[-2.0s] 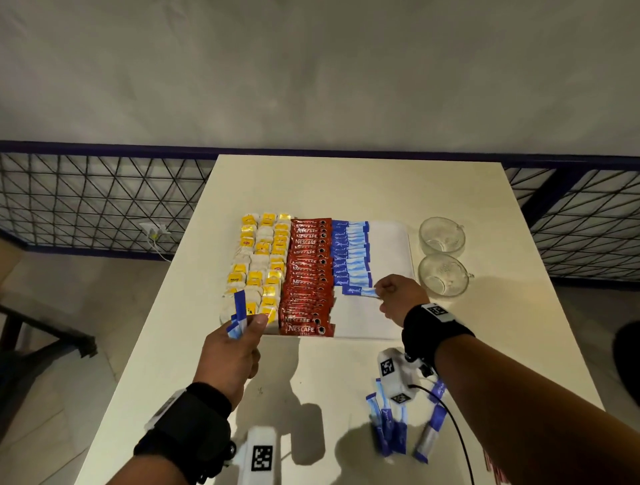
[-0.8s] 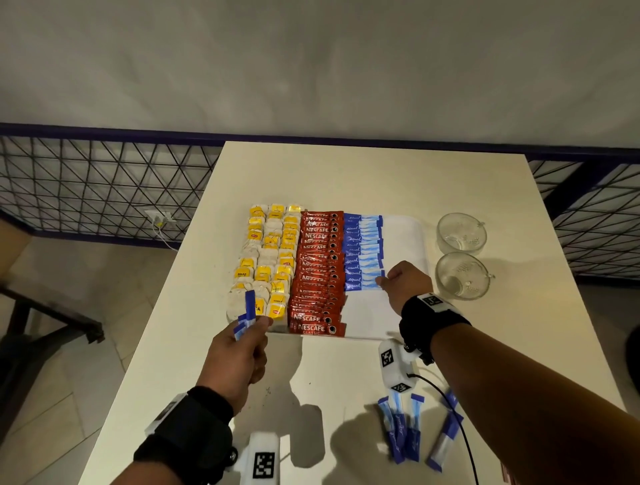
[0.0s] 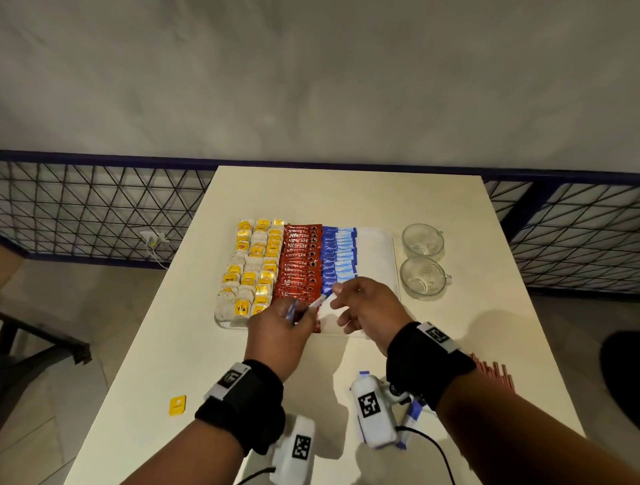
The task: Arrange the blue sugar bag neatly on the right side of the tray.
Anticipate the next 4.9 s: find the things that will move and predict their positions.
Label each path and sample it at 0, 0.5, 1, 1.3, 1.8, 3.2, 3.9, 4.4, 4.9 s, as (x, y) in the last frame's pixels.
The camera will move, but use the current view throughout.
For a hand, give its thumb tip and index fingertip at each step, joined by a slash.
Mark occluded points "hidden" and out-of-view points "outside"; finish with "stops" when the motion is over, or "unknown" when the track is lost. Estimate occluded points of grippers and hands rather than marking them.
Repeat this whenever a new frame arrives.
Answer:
blue sugar sachet: (320, 301) (330, 307) (329, 300) (348, 295) (340, 297) hidden hidden (339, 293) hidden
blue sugar sachet: hidden hidden hidden hidden hidden (309, 300) (333, 299) (349, 299) (339, 301)
blue sugar sachet: (291, 313) (284, 302) (279, 300) (222, 299) (199, 310) (292, 303) (300, 297) (203, 312) (200, 317)
left hand: (310, 306)/(311, 316) (311, 296)/(308, 295) (305, 295)/(309, 298) (242, 298)/(242, 307) (211, 314)/(212, 313) (310, 297)/(316, 300) (312, 293)/(314, 311) (217, 309)/(211, 316) (212, 322)/(207, 324)
right hand: (331, 286)/(337, 294) (339, 302)/(333, 303) (343, 301)/(341, 300) (366, 295)/(365, 297) (354, 295)/(352, 294) (306, 289)/(310, 295) (343, 290)/(348, 298) (363, 305)/(364, 303) (349, 302)/(354, 301)

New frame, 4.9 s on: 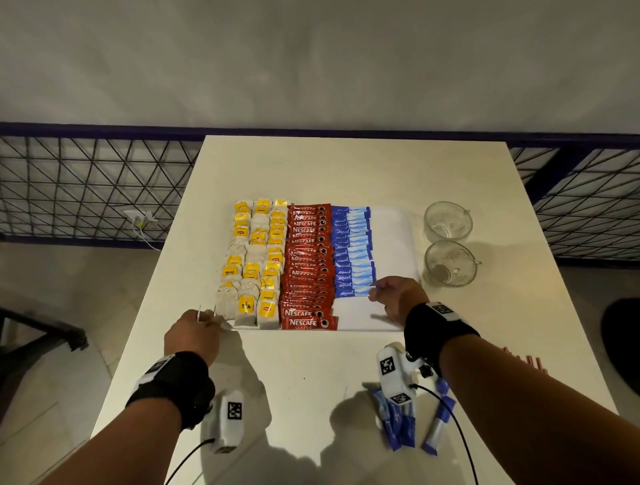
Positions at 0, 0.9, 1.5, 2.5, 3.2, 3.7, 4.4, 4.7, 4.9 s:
blue sugar sachet: (199, 316) (200, 316) (188, 318) (351, 286) (346, 290) (363, 295) (354, 298) stops
left hand: (213, 320)/(208, 322) (218, 318)/(212, 319) (209, 310)/(199, 318) (330, 288)/(335, 287) (345, 296)/(343, 287) (221, 303)/(213, 304) (207, 311)/(204, 329) stops
right hand: (366, 293)/(372, 292) (369, 286)/(380, 291) (360, 280)/(361, 270) (351, 281)/(356, 292) (363, 295)/(369, 290) (384, 297)/(381, 300) (376, 296)/(376, 299) (372, 292)/(376, 297) (370, 292)/(378, 296)

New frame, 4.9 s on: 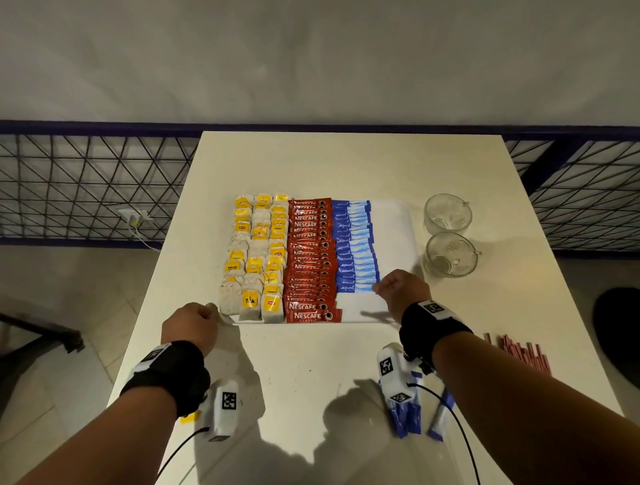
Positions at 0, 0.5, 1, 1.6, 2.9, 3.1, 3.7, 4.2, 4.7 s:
blue sugar sachet: hidden (457, 372) (461, 371) (451, 339) (383, 312) (372, 319) (367, 296) (357, 297) (358, 295)
bunch of blue sugar sachets: (404, 417) (404, 417) (432, 391) (374, 371) (338, 305) (334, 306) (201, 301) (197, 306) (197, 307)
left hand: (211, 305)/(209, 323) (363, 354)/(353, 355) (443, 410)/(400, 378) (370, 370)/(369, 375) (364, 301)/(359, 310) (353, 305)/(348, 320) (215, 298)/(209, 319) stops
right hand: (373, 284)/(381, 288) (423, 336)/(425, 331) (472, 366)/(447, 351) (447, 330)/(443, 332) (386, 310)/(386, 316) (386, 318)/(383, 315) (387, 300)/(384, 296) (377, 292)/(380, 294) (380, 288)/(384, 292)

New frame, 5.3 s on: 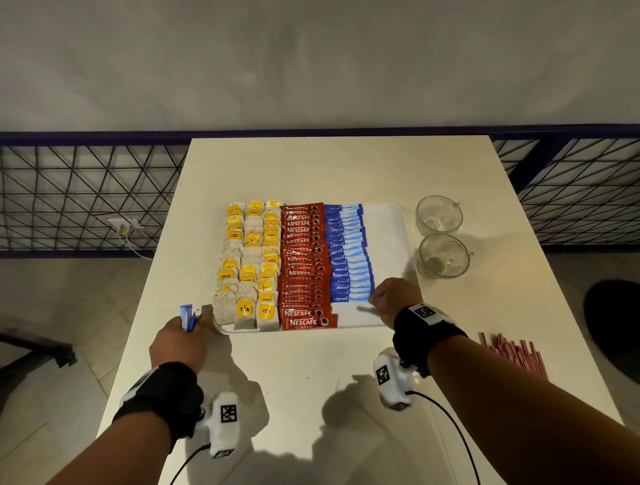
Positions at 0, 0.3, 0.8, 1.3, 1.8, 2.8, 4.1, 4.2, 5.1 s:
bunch of blue sugar sachets: (187, 318) (216, 296) (288, 283) (312, 298) (312, 304) (336, 311) (212, 320) (213, 320) (296, 310)
blue sugar sachet: hidden hidden (319, 303) (356, 314) (363, 310) (382, 355) (345, 303) (345, 302) hidden
left hand: (201, 311)/(200, 336) (238, 298)/(238, 305) (309, 279)/(324, 275) (339, 298)/(336, 314) (335, 304)/(335, 316) (354, 315)/(355, 331) (229, 318)/(234, 324) (227, 318)/(234, 324) (314, 312)/(322, 318)
right hand: (370, 295)/(376, 297) (342, 282)/(351, 291) (331, 308)/(335, 322) (375, 306)/(370, 311) (387, 292)/(386, 300) (363, 334)/(369, 323) (351, 298)/(348, 296) (349, 298)/(348, 295) (311, 300)/(311, 308)

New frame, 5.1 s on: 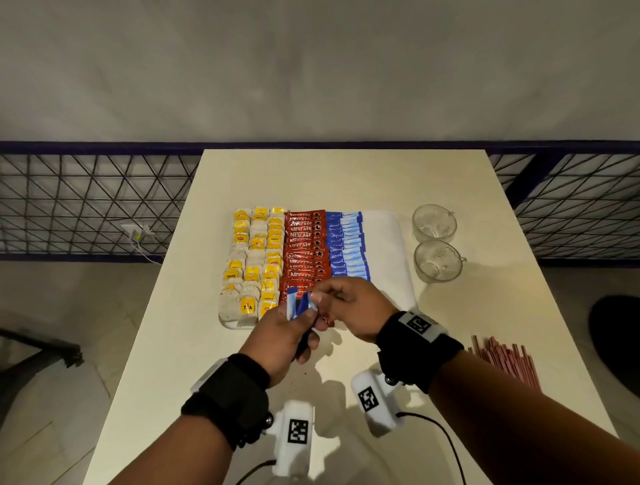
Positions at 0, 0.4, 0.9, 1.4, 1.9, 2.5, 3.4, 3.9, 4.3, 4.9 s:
bunch of blue sugar sachets: (295, 305) (289, 308) (292, 308) (245, 326) (240, 329) (245, 329) hidden hidden hidden hidden
blue sugar sachet: (307, 303) (337, 305) (361, 299) (354, 304) (349, 304) (349, 308) hidden hidden hidden (357, 317)
blue sugar sachet: hidden hidden hidden hidden hidden hidden (323, 311) (350, 319) (343, 311) (351, 337)
blue sugar sachet: hidden hidden hidden hidden hidden hidden (279, 315) (322, 359) (295, 318) (310, 320)
left hand: (312, 308)/(318, 314) (310, 308)/(314, 314) (307, 305)/(311, 316) (258, 325)/(262, 336) (253, 327)/(256, 343) (258, 327)/(260, 340) (305, 317)/(307, 331) (333, 342)/(333, 321) (319, 313)/(320, 324) (332, 320)/(333, 334)
right hand: (309, 295)/(309, 303) (351, 294)/(356, 297) (374, 300)/(377, 300) (367, 304)/(369, 303) (365, 311)/(367, 307) (363, 307)/(368, 306) (339, 301)/(347, 317) (362, 292)/(363, 308) (364, 306)/(366, 308) (359, 336)/(355, 340)

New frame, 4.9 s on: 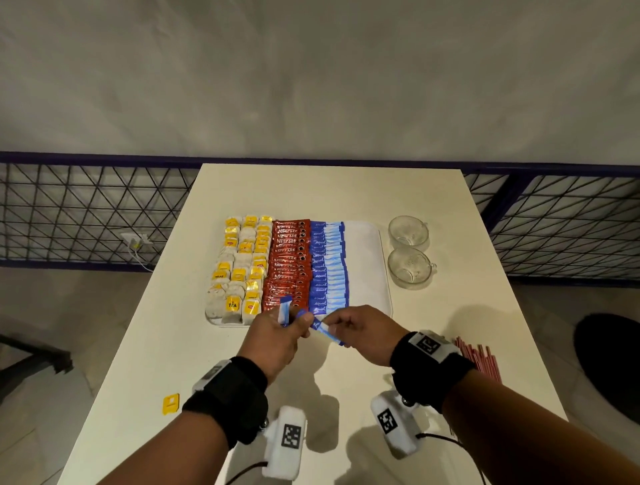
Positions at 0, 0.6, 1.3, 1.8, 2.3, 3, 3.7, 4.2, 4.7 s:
blue sugar sachet: (322, 328) (335, 314) (327, 313) (326, 312) hidden hidden hidden hidden hidden
blue sugar sachet: (285, 311) (234, 335) (222, 345) (244, 331) (308, 311) (322, 312) (339, 314) (330, 319) (329, 319)
left hand: (305, 312)/(305, 324) (252, 331)/(258, 337) (240, 340)/(248, 347) (253, 342)/(255, 344) (297, 314)/(305, 326) (297, 312)/(299, 308) (225, 301)/(228, 305) (202, 313)/(199, 315) (208, 314)/(204, 313)
right hand: (329, 327)/(325, 330) (354, 310)/(349, 313) (341, 311)/(345, 310) (332, 294)/(343, 292) (315, 304)/(322, 309) (330, 316)/(327, 306) (351, 307)/(349, 306) (341, 317)/(342, 317) (334, 314)/(339, 311)

